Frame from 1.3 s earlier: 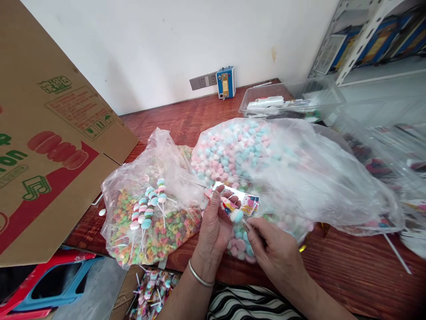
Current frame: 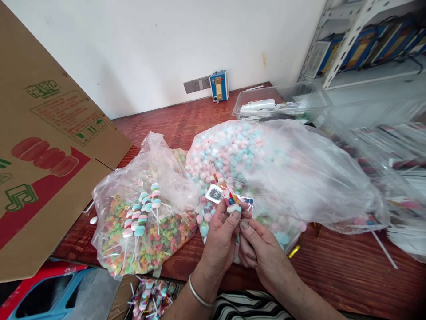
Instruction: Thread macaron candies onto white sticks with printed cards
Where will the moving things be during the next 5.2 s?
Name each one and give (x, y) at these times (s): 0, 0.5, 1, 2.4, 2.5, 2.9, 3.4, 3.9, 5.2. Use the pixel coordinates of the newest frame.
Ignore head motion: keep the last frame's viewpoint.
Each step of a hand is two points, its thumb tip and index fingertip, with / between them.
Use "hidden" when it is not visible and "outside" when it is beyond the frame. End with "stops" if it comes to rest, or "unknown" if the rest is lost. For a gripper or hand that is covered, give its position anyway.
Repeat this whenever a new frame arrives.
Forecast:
macaron candy skewer on white stick: (234, 208) (228, 209) (225, 215) (228, 221) (229, 219) (224, 217) (228, 217) (230, 206) (224, 189)
clear printed candy wrapper: (227, 192) (214, 185) (210, 196) (211, 200) (212, 199) (208, 197) (211, 194) (211, 189) (211, 173)
left hand: (238, 210)/(237, 202) (222, 200)/(229, 195) (216, 196)/(217, 196) (214, 196)/(221, 195) (215, 195)/(221, 193) (202, 189)/(212, 188) (213, 194)/(221, 191) (215, 178)/(220, 180) (210, 165)/(220, 168)
right hand: (241, 221)/(239, 233) (243, 229)/(242, 247) (241, 234)/(231, 216) (240, 235)/(230, 220) (242, 234)/(235, 215) (243, 233)/(238, 251) (244, 236)/(240, 251) (240, 223)/(242, 236) (243, 212)/(239, 219)

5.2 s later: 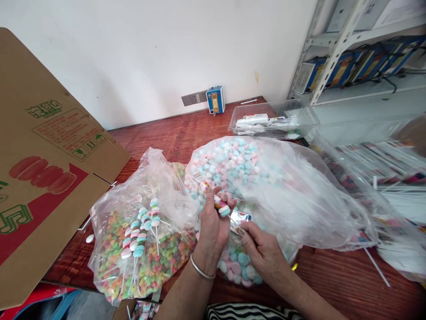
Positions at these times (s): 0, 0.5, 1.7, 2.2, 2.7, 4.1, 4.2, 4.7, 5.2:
macaron candy skewer on white stick: (223, 209) (224, 214) (232, 218) (227, 218) (230, 216) (220, 219) (221, 218) (225, 222) (228, 229)
clear printed candy wrapper: (210, 194) (212, 203) (225, 206) (212, 204) (216, 203) (203, 197) (202, 199) (211, 200) (219, 203)
left hand: (209, 186)/(219, 188) (204, 183)/(213, 186) (216, 190)/(229, 189) (197, 183)/(205, 184) (209, 190)/(218, 188) (210, 195)/(212, 187) (211, 194)/(210, 188) (218, 195)/(222, 194) (234, 203)/(232, 202)
right hand: (241, 232)/(238, 239) (244, 234)/(243, 245) (240, 225)/(239, 239) (242, 236)/(239, 243) (240, 223)/(237, 235) (233, 236)/(231, 251) (232, 236)/(236, 252) (239, 229)/(233, 229) (236, 225)/(237, 235)

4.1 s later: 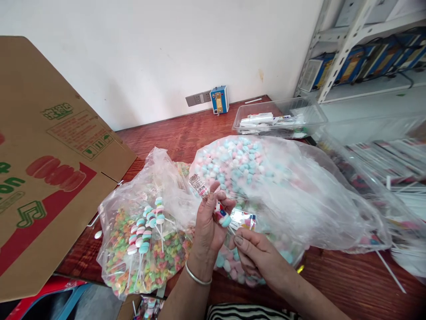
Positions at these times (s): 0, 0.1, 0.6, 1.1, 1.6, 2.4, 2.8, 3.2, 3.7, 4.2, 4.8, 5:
macaron candy skewer on white stick: (224, 218) (225, 217) (228, 221) (232, 228) (232, 223) (229, 220) (228, 217) (228, 215) (231, 216) (228, 215) (226, 217) (230, 212)
clear printed candy wrapper: (207, 196) (206, 198) (214, 198) (223, 201) (215, 204) (214, 202) (214, 204) (217, 204) (220, 205) (217, 198) (215, 205) (218, 199)
left hand: (214, 193)/(215, 185) (214, 192)/(214, 187) (222, 194)/(226, 193) (238, 202)/(235, 201) (217, 194)/(222, 192) (216, 190)/(223, 202) (201, 186)/(207, 186) (210, 185)/(218, 189) (219, 187)/(225, 189) (219, 190)/(229, 187) (213, 184)/(218, 183) (222, 190)/(229, 191)
right hand: (237, 234)/(235, 250) (236, 235)/(240, 251) (243, 227)/(237, 228) (240, 224)/(241, 234) (243, 235)/(243, 237) (241, 241)/(234, 233) (246, 234)/(239, 233) (241, 234)/(234, 231) (247, 231)/(240, 232) (241, 229)/(239, 247) (239, 230)/(239, 241) (239, 225)/(236, 233)

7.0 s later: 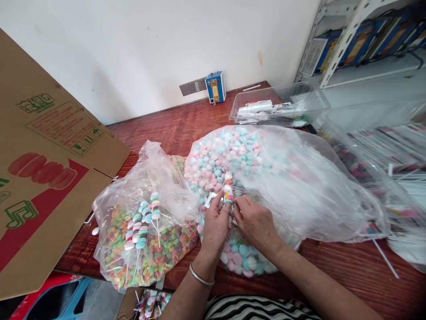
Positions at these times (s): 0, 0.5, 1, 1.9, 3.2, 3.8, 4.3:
macaron candy skewer on white stick: (228, 196) (229, 197) (228, 195) (235, 193) (243, 200) (245, 199) (250, 200)
clear printed candy wrapper: (228, 187) (235, 190) (228, 187) (235, 186) (245, 193) (248, 194) (249, 194)
right hand: (235, 204)/(235, 209) (234, 208)/(235, 212) (233, 206)/(233, 206) (241, 199)/(239, 198) (251, 209)/(246, 210) (253, 207)/(250, 208) (256, 209)/(254, 211)

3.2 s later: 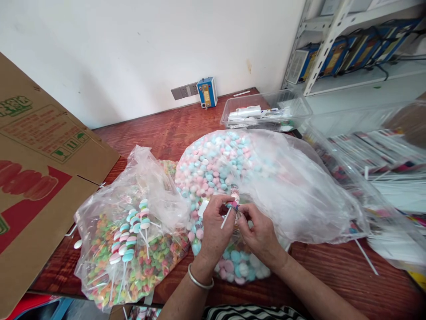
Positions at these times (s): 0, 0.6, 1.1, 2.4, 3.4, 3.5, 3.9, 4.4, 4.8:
macaron candy skewer on white stick: (233, 205) (235, 204) (240, 205) (227, 210) (230, 209) (231, 208) (218, 218) (231, 201) (226, 205)
clear printed candy wrapper: (235, 198) (237, 199) (239, 199) (224, 199) (233, 200) (234, 199) (211, 206) (228, 190) (224, 192)
left hand: (232, 208)/(234, 200) (237, 207)/(242, 197) (242, 212)/(236, 193) (228, 203)/(232, 203) (233, 211)/(220, 193) (232, 213)/(225, 194) (219, 192)/(217, 190) (240, 213)/(231, 196) (231, 207)/(228, 200)
right hand: (241, 215)/(237, 215) (243, 212)/(240, 214) (246, 214)/(244, 216) (236, 217)/(232, 216) (237, 220)/(235, 225) (239, 220)/(234, 223) (234, 236)/(231, 239) (237, 230)/(233, 237) (232, 235)/(232, 248)

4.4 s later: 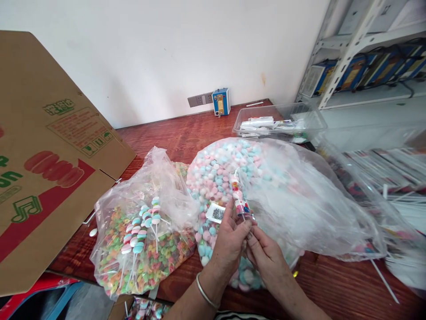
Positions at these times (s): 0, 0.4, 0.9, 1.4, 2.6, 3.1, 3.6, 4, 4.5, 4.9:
clear printed candy wrapper: (238, 195) (234, 196) (234, 193) (234, 192) (228, 196) (233, 194) (231, 194) (230, 195) (231, 192) (228, 194)
left hand: (250, 217)/(241, 201) (240, 210)/(238, 204) (242, 214)/(227, 199) (234, 217)/(242, 215) (243, 215)/(247, 215) (246, 219)/(251, 227) (248, 220)/(253, 221) (242, 215)/(242, 213) (244, 216)/(248, 211) (243, 214)/(244, 210)
right hand: (245, 233)/(240, 241) (240, 238)/(239, 251) (245, 235)/(242, 245) (245, 233)/(239, 242) (245, 233)/(238, 236) (247, 233)/(237, 231) (254, 219)/(249, 217) (246, 217)/(245, 226) (244, 215)/(242, 218) (245, 218)/(242, 223)

